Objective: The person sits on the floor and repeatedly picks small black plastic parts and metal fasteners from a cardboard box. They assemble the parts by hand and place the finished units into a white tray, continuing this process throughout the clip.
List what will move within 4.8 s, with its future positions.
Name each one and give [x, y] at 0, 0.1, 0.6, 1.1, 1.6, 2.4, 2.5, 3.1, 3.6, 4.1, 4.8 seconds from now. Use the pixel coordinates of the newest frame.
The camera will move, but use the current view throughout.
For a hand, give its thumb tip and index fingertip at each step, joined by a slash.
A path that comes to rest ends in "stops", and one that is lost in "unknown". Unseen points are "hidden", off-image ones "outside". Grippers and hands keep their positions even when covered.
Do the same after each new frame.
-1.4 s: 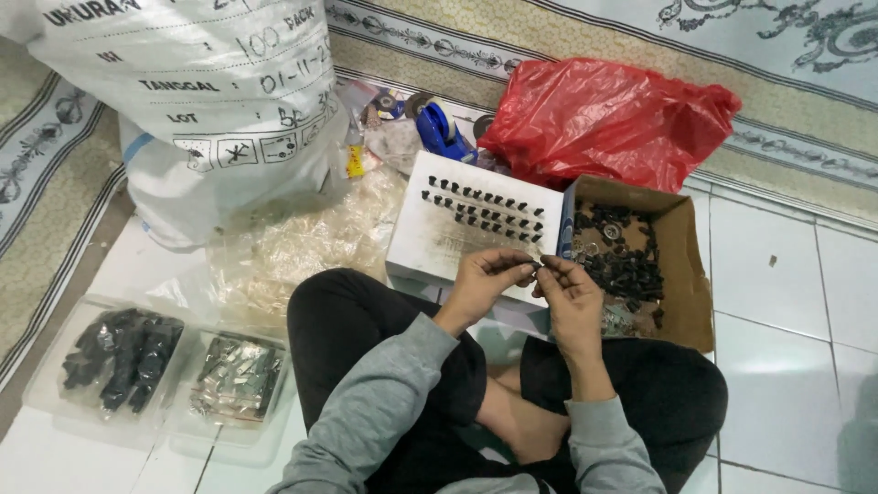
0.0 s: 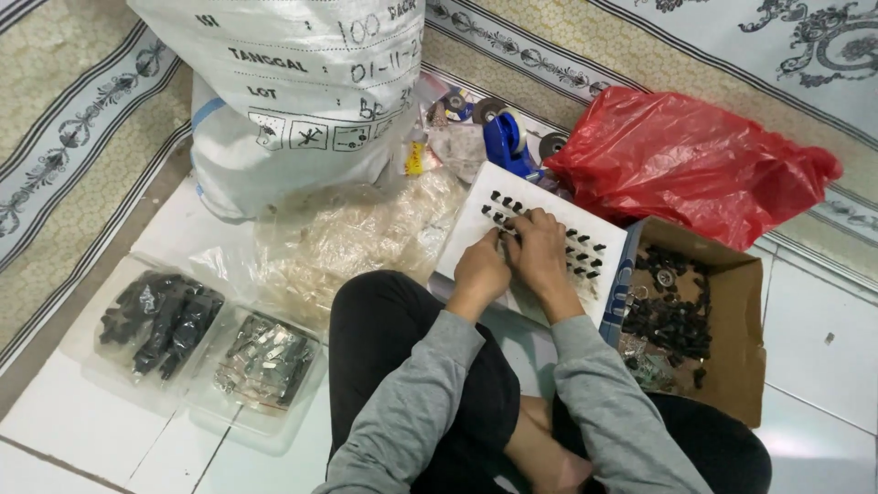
small black plastic part with metal fastener: hidden hidden hidden hidden hidden hidden hidden hidden [714, 308] [607, 318] [591, 336]
left hand: [498, 265]/[493, 233] [499, 265]/[494, 233] [558, 260]/[558, 239] [663, 295]/[665, 296] [679, 271]/[677, 275] [673, 273]/[670, 274] [676, 282]/[672, 279] [674, 295]/[670, 299] [698, 302]/[697, 291] [566, 312]/[568, 299] [572, 326]/[578, 317]
right hand: [507, 238]/[508, 229] [509, 238]/[510, 229] [618, 270]/[626, 263] [675, 313]/[678, 311] [679, 301]/[685, 293] [696, 305]/[693, 297] [693, 298]/[687, 292] [678, 302]/[670, 303] [702, 302]/[701, 312] [596, 313]/[591, 311] [583, 330]/[577, 331]

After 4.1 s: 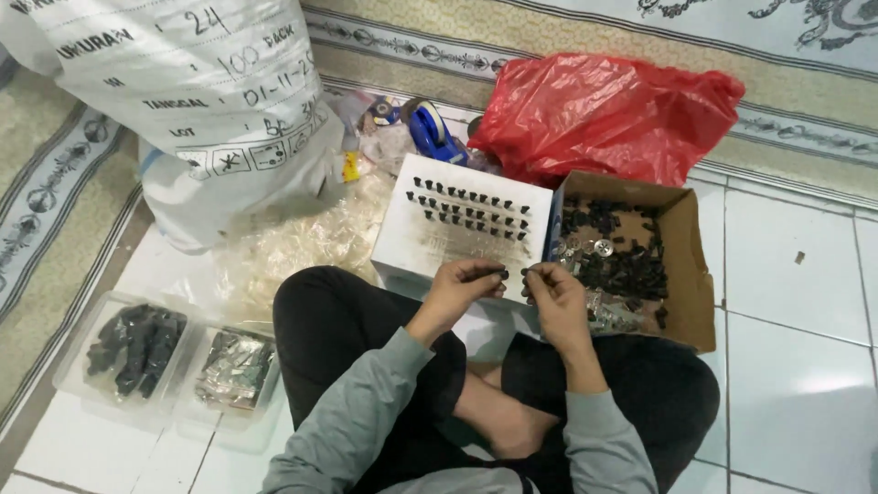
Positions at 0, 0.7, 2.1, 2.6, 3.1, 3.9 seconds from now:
small black plastic part with metal fastener: [525, 274] [516, 291] [423, 213] [419, 214] [419, 217] [428, 212]
left hand: [502, 280]/[504, 268] [507, 291]/[512, 282] [403, 245]/[398, 219] [405, 243]/[403, 217] [412, 240]/[407, 217] [506, 255]/[510, 243]
right hand: [532, 276]/[529, 275] [521, 294]/[516, 295] [430, 214]/[431, 208] [424, 217]/[426, 213] [424, 218]/[426, 208] [605, 282]/[612, 277]

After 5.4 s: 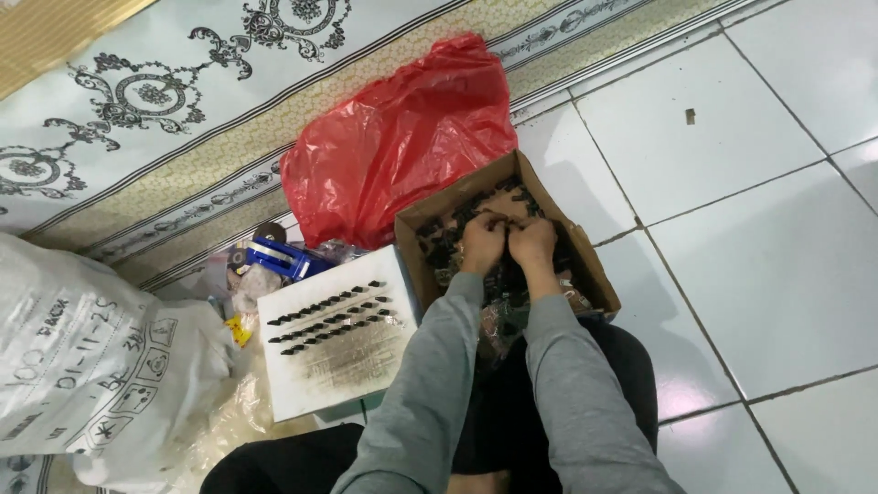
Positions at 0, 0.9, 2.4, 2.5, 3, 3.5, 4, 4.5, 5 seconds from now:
small black plastic part with metal fastener: hidden hidden outside outside [297, 473] [256, 416] [238, 381] [263, 342] [251, 357]
left hand: [503, 223]/[506, 217] [518, 227]/[512, 227] [294, 489]/[303, 473] [298, 488]/[304, 473] [313, 455]/[318, 441] [267, 406]/[276, 393] [243, 389]/[257, 369] [265, 383]/[269, 364] [203, 410]/[206, 392]
right hand: [518, 227]/[515, 233] [529, 222]/[529, 232] [297, 489]/[299, 493] outside [278, 484]/[278, 492] [248, 418]/[249, 420] [236, 384]/[235, 377] [270, 340]/[269, 338] [260, 353]/[259, 340]

